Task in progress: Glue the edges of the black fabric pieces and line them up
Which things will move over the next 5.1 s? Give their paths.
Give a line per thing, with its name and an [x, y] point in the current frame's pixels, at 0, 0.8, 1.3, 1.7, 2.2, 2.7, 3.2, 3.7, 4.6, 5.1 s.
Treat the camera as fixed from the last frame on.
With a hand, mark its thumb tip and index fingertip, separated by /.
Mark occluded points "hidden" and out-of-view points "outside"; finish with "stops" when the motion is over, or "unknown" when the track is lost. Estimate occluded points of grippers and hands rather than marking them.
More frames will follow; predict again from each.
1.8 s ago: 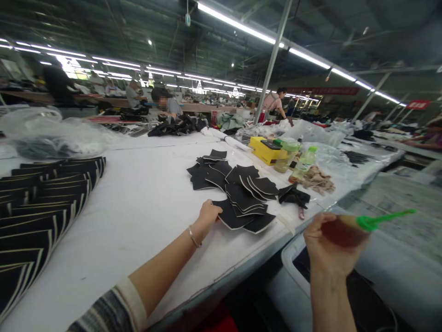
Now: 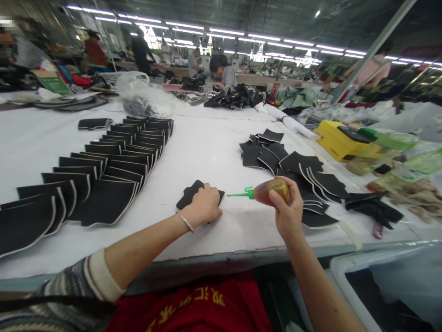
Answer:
glue bottle with green nozzle: [269, 192] [244, 190] [246, 187] [246, 192] [239, 203] [237, 211] [237, 208] [244, 199] hidden hidden
black fabric piece: [199, 196] [196, 191] [196, 192] [197, 193] [196, 194] [197, 196] [197, 194] [197, 194] [200, 202] [89, 209]
left hand: [216, 210]/[213, 198] [211, 199]/[210, 206] [210, 201]/[213, 200] [209, 201]/[214, 199] [208, 202]/[215, 198] [208, 202]/[213, 200] [208, 202]/[215, 198] [208, 202]/[215, 197] [189, 193]/[187, 192] [67, 228]/[47, 237]
right hand: [270, 191]/[278, 179] [234, 196]/[246, 177] [237, 192]/[248, 176] [237, 196]/[248, 180] [235, 205]/[243, 188] [234, 214]/[242, 194] [235, 212]/[243, 193] [241, 203]/[250, 187] unknown

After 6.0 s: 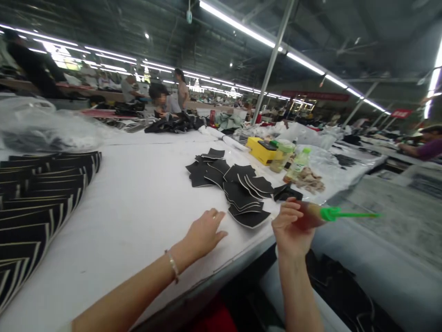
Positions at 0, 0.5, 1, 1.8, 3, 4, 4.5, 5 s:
glue bottle with green nozzle: [309, 215] [337, 234] [239, 210] [227, 215] [195, 218] [195, 226] [195, 230] [195, 236]
black fabric piece: [249, 219] [236, 213] [151, 242] [148, 241] [141, 236] [141, 239] stops
left hand: [225, 232]/[225, 219] [229, 222]/[234, 224] [163, 261]/[165, 252] [164, 255]/[165, 249] [164, 242]/[170, 230] [161, 245]/[167, 231] [160, 249]/[169, 234] [160, 249]/[168, 235]
right hand: [314, 219]/[297, 199] [350, 237]/[319, 217] [248, 205]/[243, 202] [232, 209]/[229, 205] [185, 226]/[194, 205] [189, 230]/[196, 211] [189, 236]/[197, 216] [190, 242]/[196, 219]

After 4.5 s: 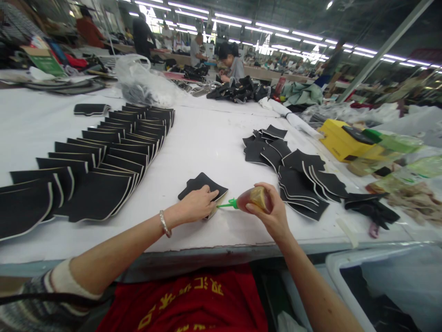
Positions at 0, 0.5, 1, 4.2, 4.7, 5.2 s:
glue bottle with green nozzle: [253, 201] [250, 206] [257, 196] hidden [315, 174] [326, 179]
black fabric piece: [202, 191] [202, 191] [202, 190] [89, 201] [129, 158] [129, 158]
left hand: [213, 204]/[219, 194] [213, 204]/[219, 195] [213, 201]/[218, 194] [70, 224]/[63, 229] [163, 210]/[159, 202] [300, 215]/[314, 194]

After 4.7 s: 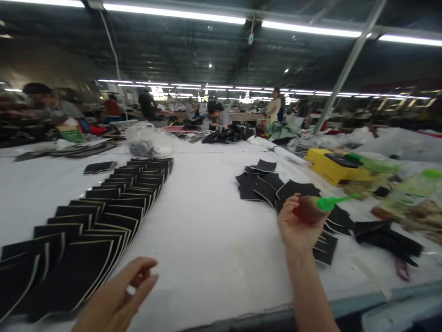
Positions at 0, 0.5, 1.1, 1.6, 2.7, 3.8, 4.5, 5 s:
glue bottle with green nozzle: [309, 209] [323, 213] [319, 212] [315, 212] [290, 205] [280, 209] [271, 208] [267, 220]
black fabric piece: [249, 189] [249, 189] [261, 196] [238, 233] [211, 236] [212, 227] [200, 232] [202, 233]
left hand: [154, 274]/[152, 263] [307, 262]/[315, 233] [257, 192]/[256, 189] [219, 220]/[229, 224] [224, 253]/[225, 240] [226, 236]/[230, 235] [216, 230]/[220, 228] [216, 232]/[225, 227]
right hand: [336, 205]/[309, 193] [339, 213]/[315, 202] [338, 213]/[308, 200] [333, 212]/[304, 199] [308, 206]/[283, 200] [286, 203]/[272, 203] [281, 202]/[273, 200] [266, 219]/[272, 208]

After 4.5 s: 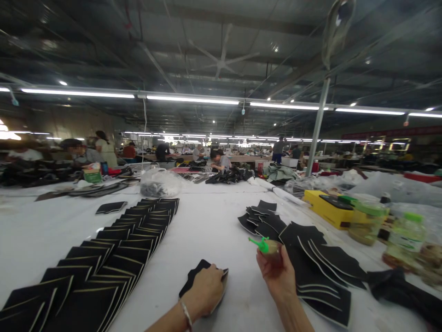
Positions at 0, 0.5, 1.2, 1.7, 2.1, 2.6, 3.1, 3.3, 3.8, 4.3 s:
glue bottle with green nozzle: [271, 251] [267, 263] [246, 266] [248, 268] [250, 268] [251, 275] [250, 282] [250, 284] [253, 281] [249, 292]
right hand: [279, 244]/[273, 242] [265, 260]/[270, 250] [237, 276]/[245, 252] [240, 272]/[249, 252] [241, 273]/[250, 255] [245, 275]/[253, 262] [245, 285]/[251, 269] [246, 289]/[251, 271] [248, 288]/[253, 266] [246, 295]/[249, 272]

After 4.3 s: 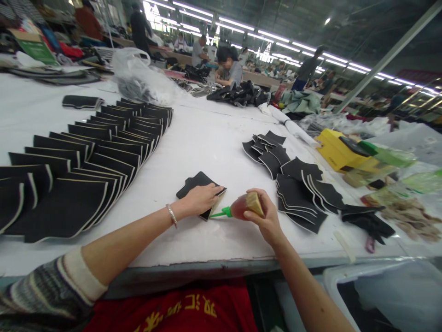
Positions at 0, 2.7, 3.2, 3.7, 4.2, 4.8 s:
glue bottle with green nozzle: [247, 207] hidden hidden [302, 175] [319, 176] [324, 180]
black fabric piece: [200, 192] [194, 141] [187, 125] [187, 122] stops
bunch of black fabric pieces: [265, 153] [265, 153] [265, 153] [265, 153] [268, 151] [279, 160]
left hand: [218, 195]/[224, 188] [187, 135]/[188, 139] [181, 116]/[181, 120] unknown

